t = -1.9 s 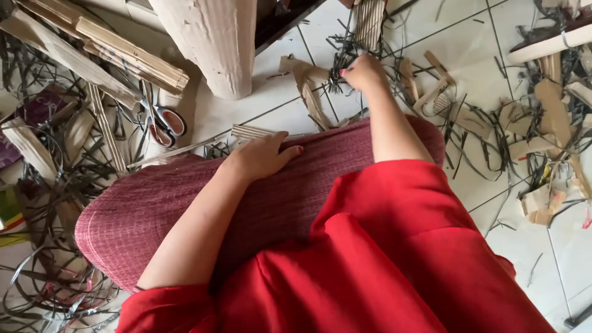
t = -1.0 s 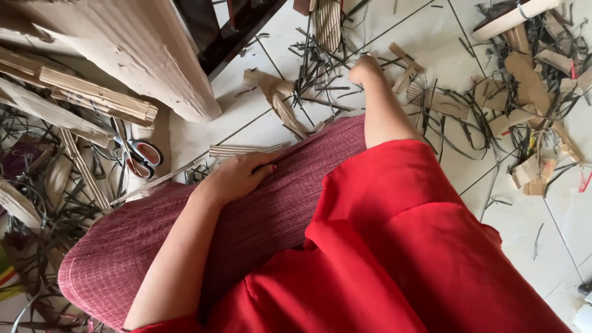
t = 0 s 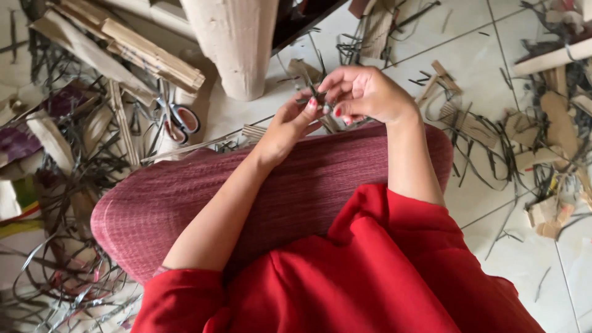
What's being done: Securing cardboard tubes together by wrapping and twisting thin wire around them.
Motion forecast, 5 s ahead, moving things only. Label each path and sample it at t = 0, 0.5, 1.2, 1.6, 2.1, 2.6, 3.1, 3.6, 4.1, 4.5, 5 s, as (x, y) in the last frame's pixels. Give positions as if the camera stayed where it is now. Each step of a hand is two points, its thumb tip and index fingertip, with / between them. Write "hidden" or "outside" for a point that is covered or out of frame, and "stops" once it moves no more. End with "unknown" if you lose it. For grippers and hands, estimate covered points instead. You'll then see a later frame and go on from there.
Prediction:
scissors with black and red handles: (173, 113) (173, 113) (173, 113) (173, 113) (174, 113) (187, 123) (171, 124) (151, 120) (185, 107) (153, 125) (153, 125)
short dark tie strand: (316, 96) (302, 96) (232, 111) (158, 91) (41, 61) (42, 64) (88, 78) (110, 72) (111, 88) (135, 88) (186, 75)
left hand: (315, 101)/(320, 89) (271, 100)/(280, 93) (171, 75)/(182, 81) (19, 82)/(44, 104) (51, 76)/(50, 49) (35, 69)/(47, 59) (82, 88)/(73, 46) (94, 76)/(68, 37) (73, 64)/(51, 27) (82, 62)/(57, 28) (165, 67)/(147, 36)
right hand: (330, 115)/(320, 89) (362, 103)/(355, 101) (276, 132)/(265, 138) (196, 134)/(195, 143) (194, 133)/(200, 121) (212, 144)/(215, 142) (212, 147)/(204, 150) (188, 132)/(193, 149) (190, 134)/(216, 135) (199, 111)/(194, 114) (222, 90)/(214, 85)

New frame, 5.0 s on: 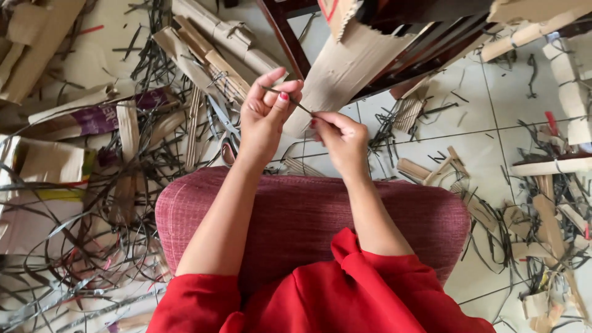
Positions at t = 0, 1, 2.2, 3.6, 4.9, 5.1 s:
short dark tie strand: (294, 102) (416, 78) (405, 73) (426, 46) hidden hidden
long curved cardboard sleeve: (340, 72) (339, 69) (356, 101) (370, 65) (360, 63) (358, 59)
left hand: (285, 93)/(280, 69) (359, 88)/(305, 51) (375, 139)/(345, 72) (352, 79)/(324, 42) (350, 83)/(336, 34) (354, 80)/(332, 46)
right hand: (314, 119)/(311, 114) (427, 98)/(430, 94) (417, 76)/(416, 79) (422, 47)/(416, 47) (410, 59)/(413, 55) (397, 64)/(391, 56)

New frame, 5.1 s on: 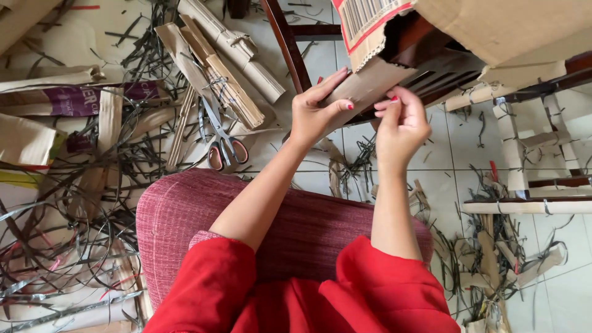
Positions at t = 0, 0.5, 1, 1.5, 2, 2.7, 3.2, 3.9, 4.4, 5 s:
long curved cardboard sleeve: (365, 88) (365, 80) (368, 79) (372, 79) (374, 77) (376, 75) (379, 75) (381, 74) (378, 76) (377, 78)
left hand: (359, 105)/(344, 72) (347, 96)/(333, 72) (352, 101)/(364, 103) (363, 86)/(359, 81) (373, 95)/(371, 89) (375, 92)/(375, 81) (374, 92)/(373, 83) (374, 99)/(384, 82) (377, 93)/(378, 95) (380, 97)/(380, 99)
right hand: (398, 99)/(394, 91) (348, 85)/(386, 82) (361, 91)/(380, 84) (381, 99)/(385, 96) (382, 103)/(382, 105) (378, 96)/(396, 86) (379, 98)/(386, 94) (389, 96)/(393, 90) (380, 96)/(387, 95) (393, 97)/(391, 101)

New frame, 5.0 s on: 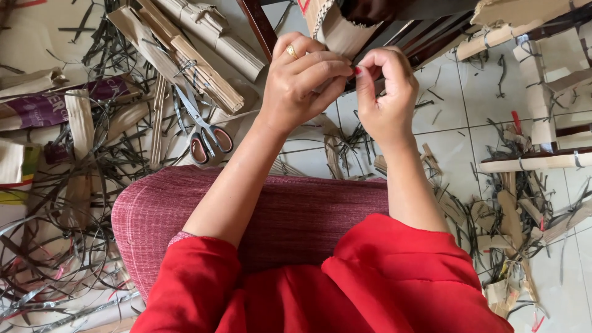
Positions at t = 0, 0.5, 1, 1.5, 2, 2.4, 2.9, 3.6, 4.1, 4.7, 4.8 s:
short dark tie strand: (353, 68) (349, 64) (347, 55) (343, 60) (336, 58) (328, 57) (334, 62) (331, 65) (341, 65) (336, 58) (337, 58)
left hand: (347, 67)/(347, 69) (339, 60)/(339, 71) (338, 70)/(327, 51) (332, 68)/(321, 76) (330, 70)/(308, 77) (319, 73)/(298, 66) (337, 73)/(304, 47) (323, 67)/(290, 69) (332, 71)/(302, 74) (320, 63)/(289, 68) (320, 64)/(286, 68)
right hand: (363, 64)/(363, 69) (353, 62)/(355, 70) (362, 60)/(352, 58) (354, 59)/(353, 58) (354, 66)/(342, 61) (354, 58)/(344, 62) (351, 69)/(344, 69) (343, 77)/(361, 105) (353, 65)/(353, 69) (352, 60)/(356, 64) (351, 64)/(357, 60)

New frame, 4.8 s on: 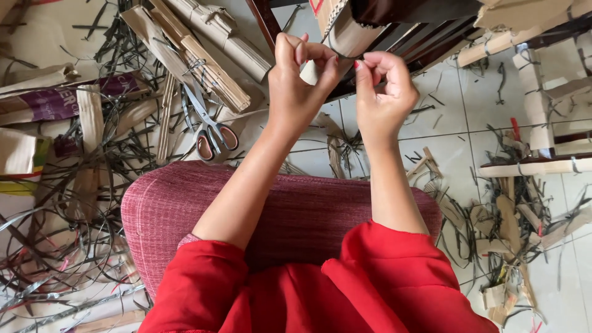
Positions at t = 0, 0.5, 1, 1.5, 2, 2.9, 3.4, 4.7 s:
short dark tie strand: (348, 56) (349, 61) (349, 62) (359, 61) (358, 62) (354, 64) hidden hidden
long curved cardboard sleeve: (349, 39) (349, 39) (349, 39) (349, 39) (349, 39) (349, 39) (352, 45) (300, 74)
left hand: (332, 62)/(300, 64) (340, 71)/(322, 59) (342, 66)/(336, 56) (350, 56)/(353, 53) (349, 58)/(353, 52) (344, 62)/(348, 55) (337, 67)/(339, 53) (164, 67)/(130, 87)
right hand: (361, 63)/(367, 59) (352, 68)/(354, 61) (357, 62)/(355, 58) (360, 65)/(363, 62) (367, 70)/(366, 67) (366, 66)/(369, 56) (364, 88)/(358, 91) (203, 107)/(194, 109)

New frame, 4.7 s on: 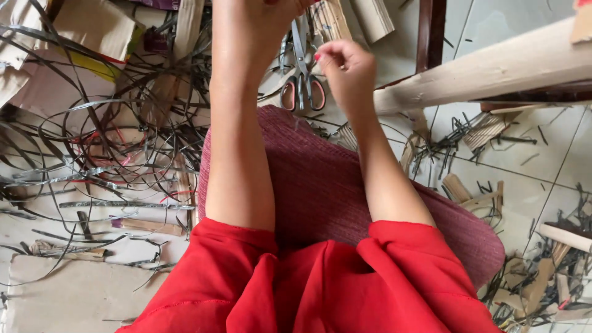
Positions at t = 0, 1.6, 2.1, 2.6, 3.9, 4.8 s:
long dark tie strand: (310, 46) (306, 55) (293, 35) (362, 22) (430, 151) (403, 129)
right hand: (324, 57)/(315, 57) (311, 75)/(312, 73) (290, 49)/(294, 52) (402, 54)/(400, 53) (453, 195)/(438, 193) (391, 140)/(389, 143)

